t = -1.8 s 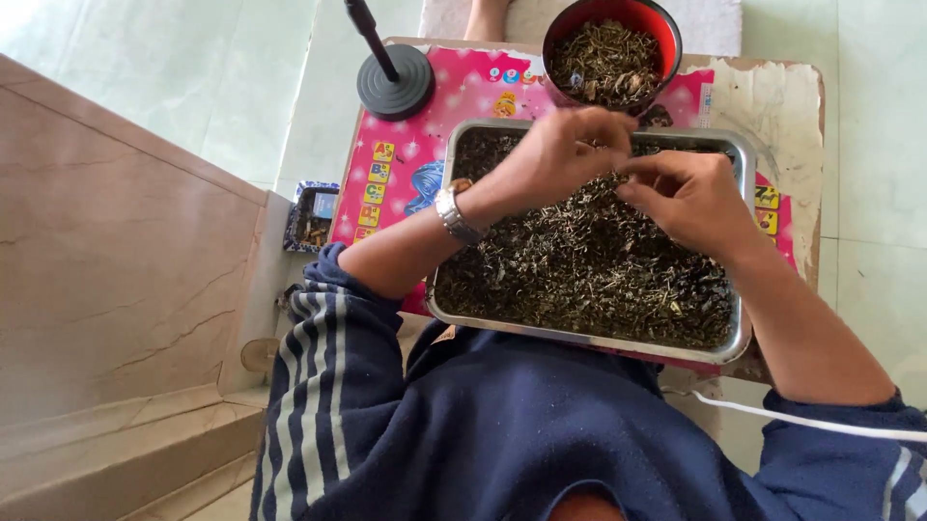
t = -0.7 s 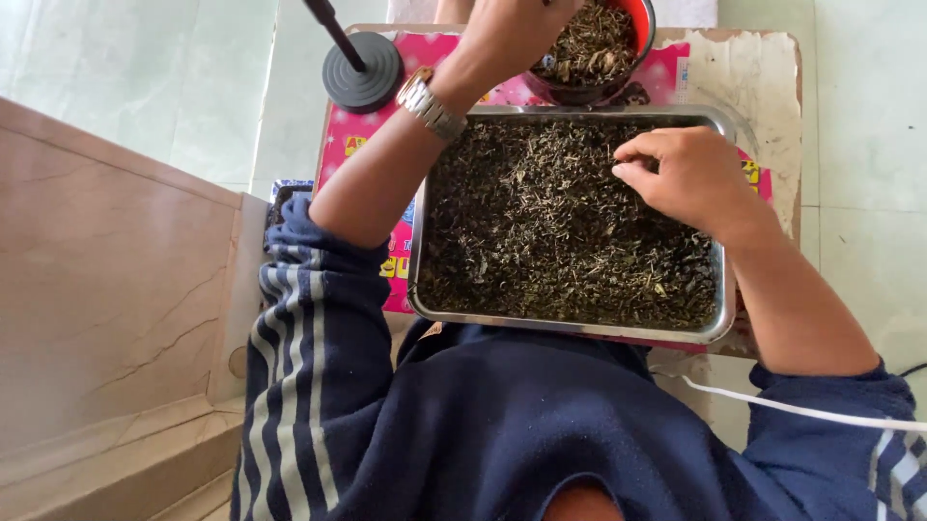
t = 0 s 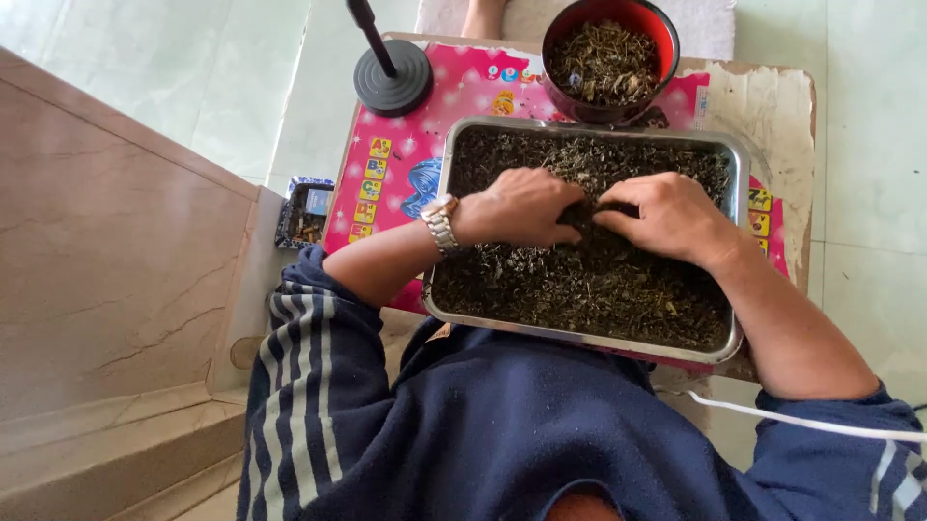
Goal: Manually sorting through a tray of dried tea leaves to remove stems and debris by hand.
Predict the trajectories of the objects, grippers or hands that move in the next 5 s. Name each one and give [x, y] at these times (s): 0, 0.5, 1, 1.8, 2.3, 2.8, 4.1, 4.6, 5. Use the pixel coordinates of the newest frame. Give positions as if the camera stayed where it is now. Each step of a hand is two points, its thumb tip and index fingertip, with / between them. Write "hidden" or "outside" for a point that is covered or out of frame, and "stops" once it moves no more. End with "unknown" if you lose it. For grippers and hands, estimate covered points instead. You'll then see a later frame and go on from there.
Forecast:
left hand: [575, 233]/[571, 209] [583, 207]/[577, 199] [575, 220]/[569, 214] [586, 193]/[585, 192] [578, 187]/[574, 186] [562, 217]/[555, 209] [586, 182]/[589, 178] [585, 181]/[586, 173] [576, 166]/[594, 132]

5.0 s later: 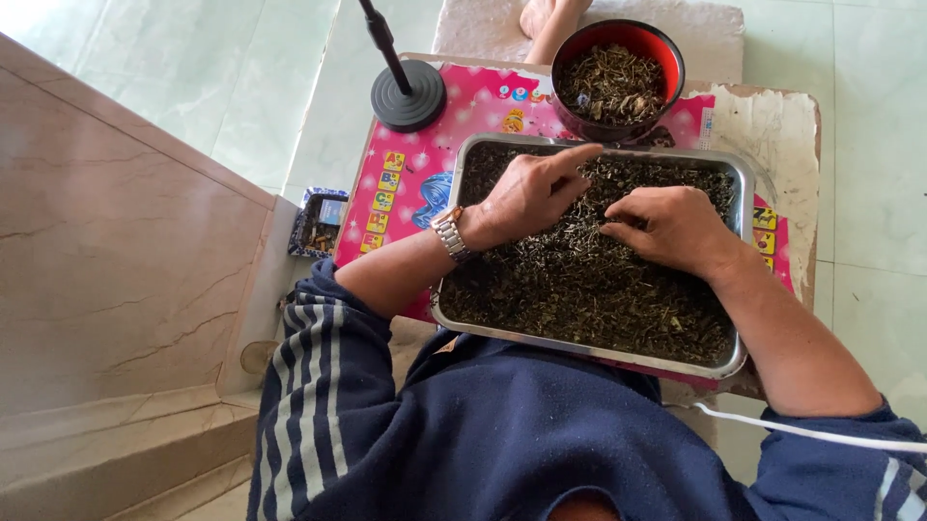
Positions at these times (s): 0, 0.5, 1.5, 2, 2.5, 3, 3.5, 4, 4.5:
left hand: [583, 182]/[601, 150] [584, 187]/[596, 153] [555, 199]/[551, 209] [557, 201]/[565, 204] [568, 200]/[584, 204] [589, 200]/[577, 197] [584, 203]/[576, 196] [581, 190]/[582, 197] [593, 158]/[595, 164]
right hand: [601, 223]/[606, 215] [601, 224]/[606, 217] [610, 219]/[616, 203] [624, 199]/[619, 202] [606, 223]/[597, 214] [605, 225]/[612, 225] [615, 213]/[619, 213] [657, 135]/[654, 153] [669, 70]/[667, 90]

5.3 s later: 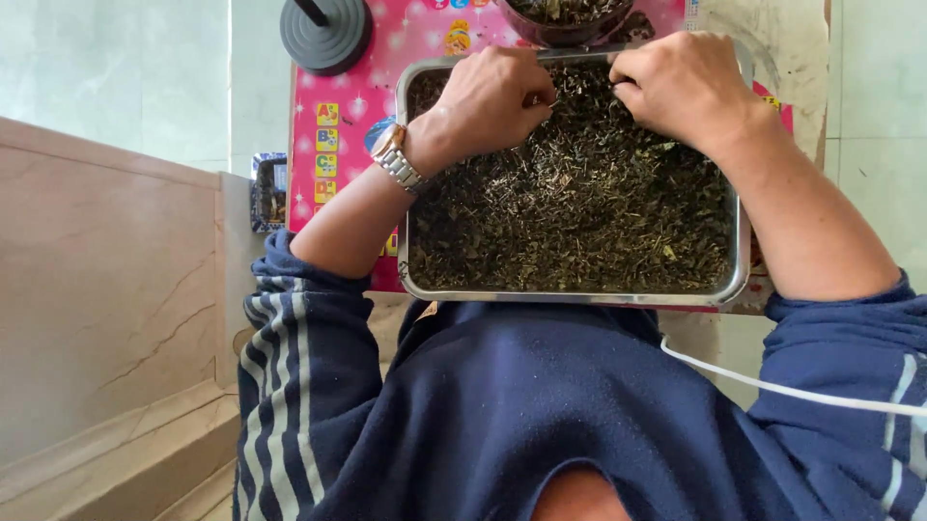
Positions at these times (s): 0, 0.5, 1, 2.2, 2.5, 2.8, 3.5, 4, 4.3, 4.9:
handful of dried tea leaves: hidden hidden hidden hidden [568, 158] [581, 114] hidden hidden hidden hidden
left hand: [540, 101]/[546, 104] [539, 94]/[527, 113] [549, 109]/[539, 110] [551, 120]/[542, 114] [546, 190]/[546, 149] [518, 137]/[537, 129] [511, 93]/[522, 105] [495, 95]/[497, 118] [528, 97]/[529, 109] [521, 92]/[517, 99]
right hand: [620, 79]/[617, 86] [598, 104]/[594, 83] [590, 115]/[592, 94] [624, 190]/[627, 135] [593, 180]/[583, 155] [618, 130]/[597, 94] [594, 113]/[586, 100] [587, 117]/[578, 103] [586, 116]/[581, 103] [571, 121]/[551, 105]

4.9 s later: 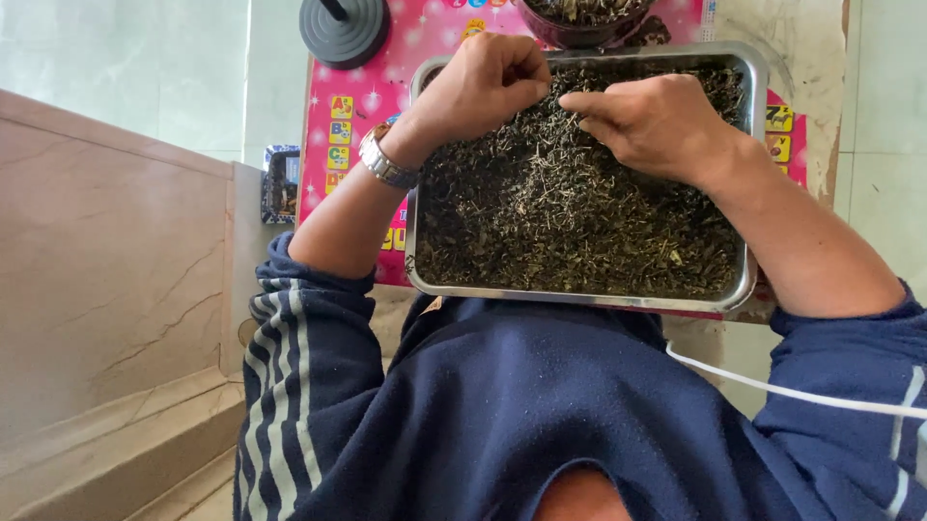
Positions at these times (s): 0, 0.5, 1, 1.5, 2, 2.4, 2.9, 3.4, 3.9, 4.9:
left hand: [539, 88]/[534, 95] [555, 10]/[547, 27] [512, 142]/[529, 152] [540, 118]/[535, 126] [562, 42]/[551, 58] [560, 40]/[556, 57] [527, 173]/[534, 176] [529, 134]/[538, 144] [526, 166]/[530, 166] [557, 38]/[567, 36]
right hand: [587, 120]/[568, 103] [587, 138]/[585, 143] [585, 123]/[586, 116] [598, 145]/[588, 130] [617, 124]/[601, 119] [643, 95]/[634, 100] [633, 107]/[625, 100] [631, 117]/[625, 99] [581, 169]/[579, 156] [594, 137]/[594, 142]

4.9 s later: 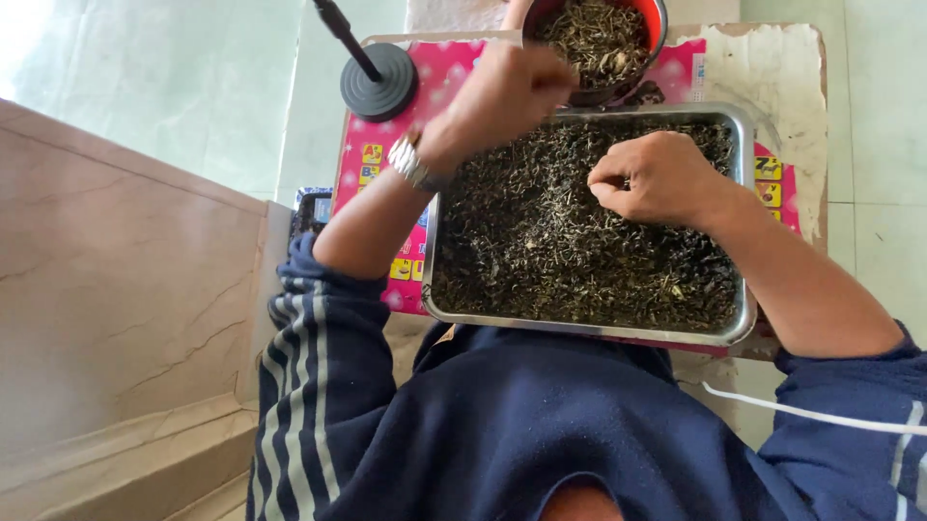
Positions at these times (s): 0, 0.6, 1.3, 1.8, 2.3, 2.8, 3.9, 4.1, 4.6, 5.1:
handful of dried tea leaves: hidden hidden hidden hidden hidden hidden hidden [568, 192] [565, 179] [572, 152]
left hand: [563, 100]/[572, 98] [535, 219]/[533, 213] [560, 192]/[568, 181] [536, 202]/[530, 195] [558, 207]/[550, 201] [562, 185]/[567, 186] [523, 175]/[519, 179] [555, 216]/[548, 189] [551, 192]/[563, 179] [525, 158]/[548, 147]
right hand: [598, 183]/[598, 187] [580, 178]/[602, 184] [600, 193]/[602, 184] [592, 197]/[598, 189] [590, 190]/[599, 191] [589, 184]/[600, 185] [601, 161]/[602, 161] [574, 207]/[583, 180] [578, 183]/[583, 170] [601, 157]/[592, 133]

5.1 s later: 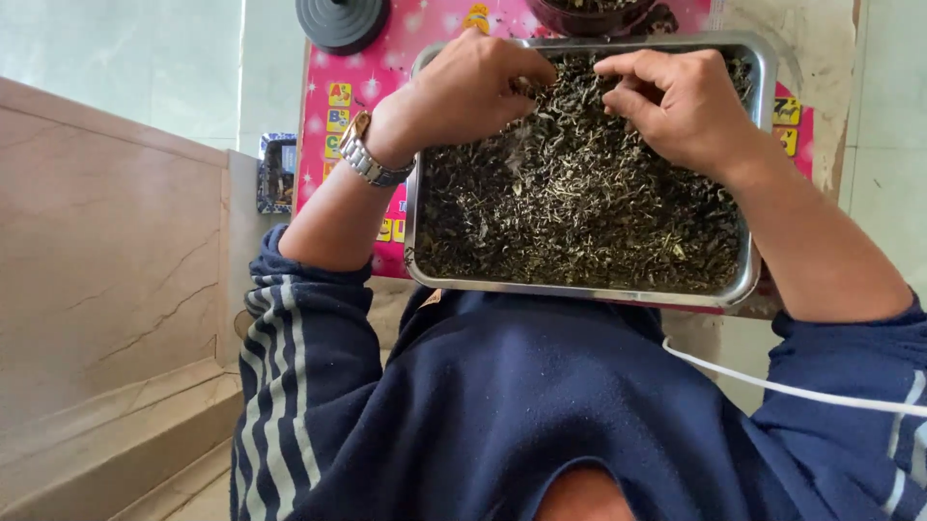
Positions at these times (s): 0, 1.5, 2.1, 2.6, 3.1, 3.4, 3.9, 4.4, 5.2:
left hand: [519, 97]/[546, 84] [560, 117]/[560, 115] [588, 119]/[598, 109] [571, 107]/[579, 107] [547, 111]/[553, 125] [543, 125]/[533, 126] [571, 109]/[564, 112] [584, 120]/[583, 127] [563, 116]/[550, 126]
right hand: [606, 96]/[597, 66] [609, 78]/[611, 70] [585, 118]/[591, 124] [598, 110]/[596, 101] [605, 142]/[602, 125] [604, 142]/[603, 125] [591, 120]/[594, 103] [584, 132]/[589, 128] unknown

